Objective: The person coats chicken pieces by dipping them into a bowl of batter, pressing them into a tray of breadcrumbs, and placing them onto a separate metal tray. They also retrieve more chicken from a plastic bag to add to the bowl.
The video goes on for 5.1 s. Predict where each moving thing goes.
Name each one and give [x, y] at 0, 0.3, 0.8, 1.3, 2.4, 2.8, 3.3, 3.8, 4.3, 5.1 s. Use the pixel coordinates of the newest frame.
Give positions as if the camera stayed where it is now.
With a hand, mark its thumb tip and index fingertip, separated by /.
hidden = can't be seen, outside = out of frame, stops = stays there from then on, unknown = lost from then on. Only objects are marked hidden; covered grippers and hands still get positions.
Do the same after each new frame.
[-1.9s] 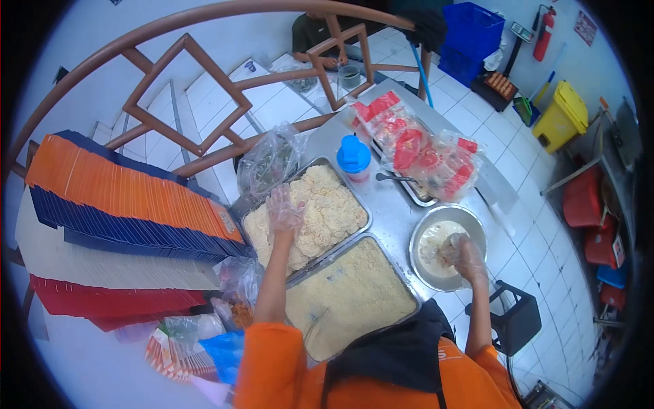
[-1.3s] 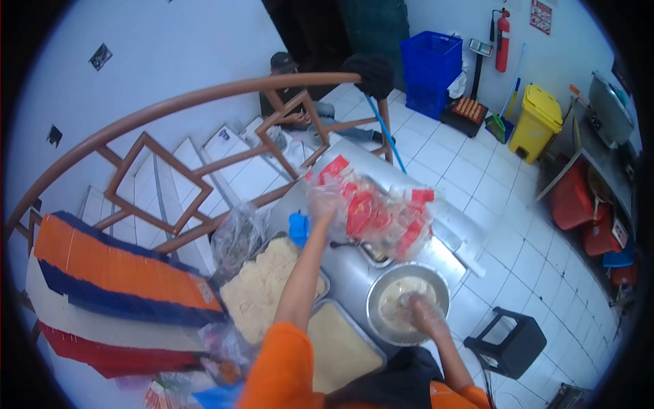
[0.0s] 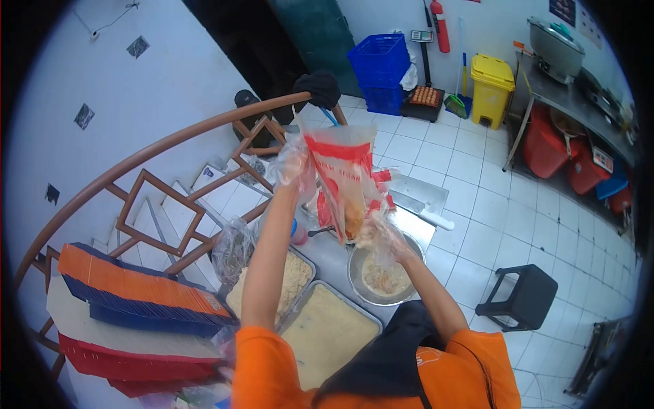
red-printed plastic chicken bag: [342, 179] [371, 207] [396, 212] [372, 241] [368, 242] [363, 239] [380, 237] [386, 234] [384, 188] [349, 201]
empty red-printed plastic bag: [327, 204] [333, 202] [340, 190] [340, 191] [340, 191] [340, 191] [340, 191] [340, 191] [340, 191] hidden
left hand: [306, 146]/[307, 137] [340, 170]/[348, 162] [328, 143]/[326, 129] [347, 215]/[353, 209] [356, 268]/[358, 259] [331, 254]/[324, 247] [346, 259]/[344, 254] [346, 260]/[351, 247] [310, 279]/[318, 276] [281, 335]/[284, 331]
right hand: [371, 220]/[360, 220] [367, 211]/[356, 208] [393, 223]/[381, 219] [405, 214]/[403, 210] [354, 236]/[350, 222] [377, 220]/[370, 213] [387, 225]/[379, 218] [358, 205]/[361, 203] [408, 124]/[402, 130] [367, 262]/[372, 243]

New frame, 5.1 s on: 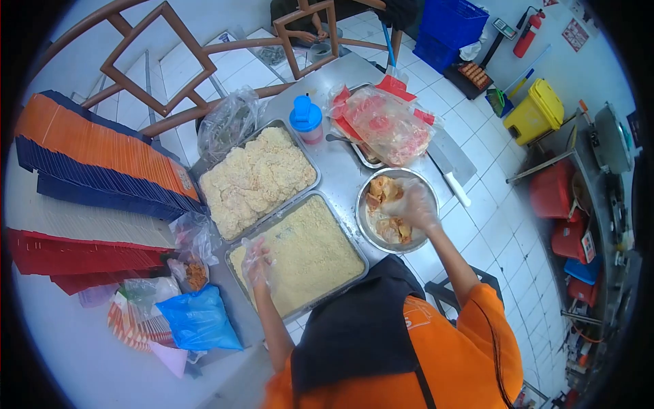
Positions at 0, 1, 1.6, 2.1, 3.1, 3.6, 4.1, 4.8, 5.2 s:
left hand: [257, 242]/[260, 237] [237, 290]/[239, 285] [235, 296]/[236, 288] [243, 300]/[241, 293] [274, 279]/[260, 271] [277, 278]/[259, 269] [277, 278]/[262, 268] [246, 276]/[261, 257] [222, 291]/[240, 263]
right hand: [392, 197]/[401, 180] [387, 216]/[387, 186] [398, 206]/[398, 193] [389, 199]/[388, 186] [387, 225]/[379, 194] [398, 207]/[398, 194] [383, 215]/[368, 190] [391, 220]/[377, 196] [383, 207]/[376, 193]

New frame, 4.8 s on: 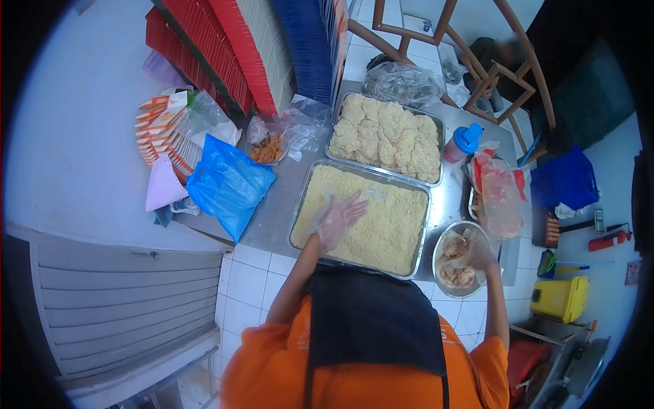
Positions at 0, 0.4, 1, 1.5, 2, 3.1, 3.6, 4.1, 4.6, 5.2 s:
left hand: [341, 192]/[359, 192] [324, 182]/[359, 179] [367, 208]/[368, 205] [251, 133]/[246, 138] [262, 123]/[255, 127] [262, 141]/[263, 128] [276, 131]/[269, 126] [271, 122]/[264, 119] [253, 139]/[249, 138] [256, 136]/[252, 133]
right hand: [456, 259]/[462, 236] [459, 246]/[462, 233] [448, 258]/[455, 232] [456, 254]/[467, 239] [462, 262]/[475, 242] [449, 260]/[468, 238] [462, 256]/[470, 244] [446, 258]/[466, 232] [446, 256]/[465, 230] [447, 264]/[466, 238]

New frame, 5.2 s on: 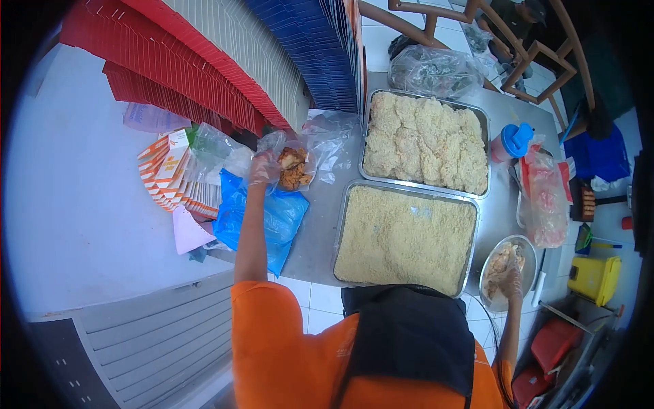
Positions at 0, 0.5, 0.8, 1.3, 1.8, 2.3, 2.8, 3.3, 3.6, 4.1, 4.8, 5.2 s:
left hand: [276, 158]/[272, 155] [285, 157]/[282, 160] [285, 158]/[280, 155] [306, 154]/[297, 148] [311, 157]/[298, 149] [309, 164]/[296, 149] [308, 164]/[295, 155] [303, 161]/[292, 150] [301, 160]/[296, 153] [299, 159]/[293, 159] [280, 157]/[279, 153] [293, 167]/[288, 166]
right hand: [493, 277]/[512, 248] [496, 274]/[514, 257] [503, 272]/[515, 264] [497, 284]/[511, 267] [499, 280]/[513, 260] [492, 280]/[510, 254] [492, 277]/[512, 255] [501, 272]/[514, 261] [512, 280]/[522, 261] [490, 282]/[515, 264] [496, 272]/[514, 251] [494, 269]/[510, 250]

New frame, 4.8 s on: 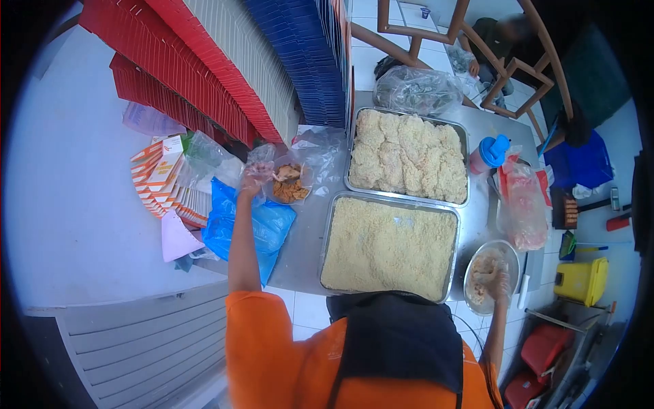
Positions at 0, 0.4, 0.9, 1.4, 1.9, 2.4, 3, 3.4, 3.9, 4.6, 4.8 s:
fried chicken piece: [287, 172] [284, 174] [271, 181] [295, 166] [413, 256] [542, 391] hidden hidden hidden hidden hidden
left hand: [270, 168]/[269, 165] [282, 178]/[277, 178] [276, 174]/[276, 168] [269, 168]/[270, 163] [376, 280]/[377, 228] unknown
right hand: [479, 276]/[495, 255] [477, 273]/[492, 254] [479, 273]/[493, 255] [472, 283]/[500, 258] [488, 275]/[499, 264] [487, 275]/[501, 263] [495, 265]/[506, 259] [493, 280]/[508, 267] [491, 270]/[491, 265] [478, 274]/[487, 258] [483, 268]/[485, 255]

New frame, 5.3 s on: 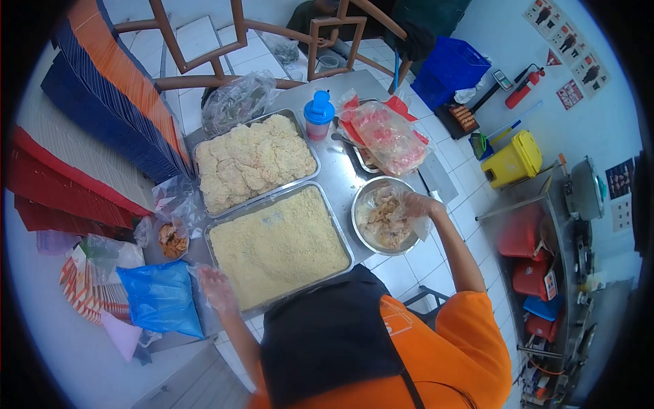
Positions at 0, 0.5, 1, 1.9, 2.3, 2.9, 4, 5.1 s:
battered raw chicken piece: hidden hidden hidden [348, 219] [281, 253] [281, 253] hidden hidden
left hand: [199, 271]/[199, 264] [204, 265]/[203, 256] [201, 269]/[204, 261] [220, 265]/[222, 265] [217, 275]/[219, 274] [283, 277]/[244, 248] [283, 266]/[271, 231] [322, 234]/[313, 202]
right hand: [400, 216]/[399, 200] [380, 224]/[383, 210] [405, 208]/[398, 198] [348, 229]/[342, 206] [305, 248]/[297, 237] [304, 221]/[300, 212] [393, 213]/[395, 206] [390, 209]/[392, 202]

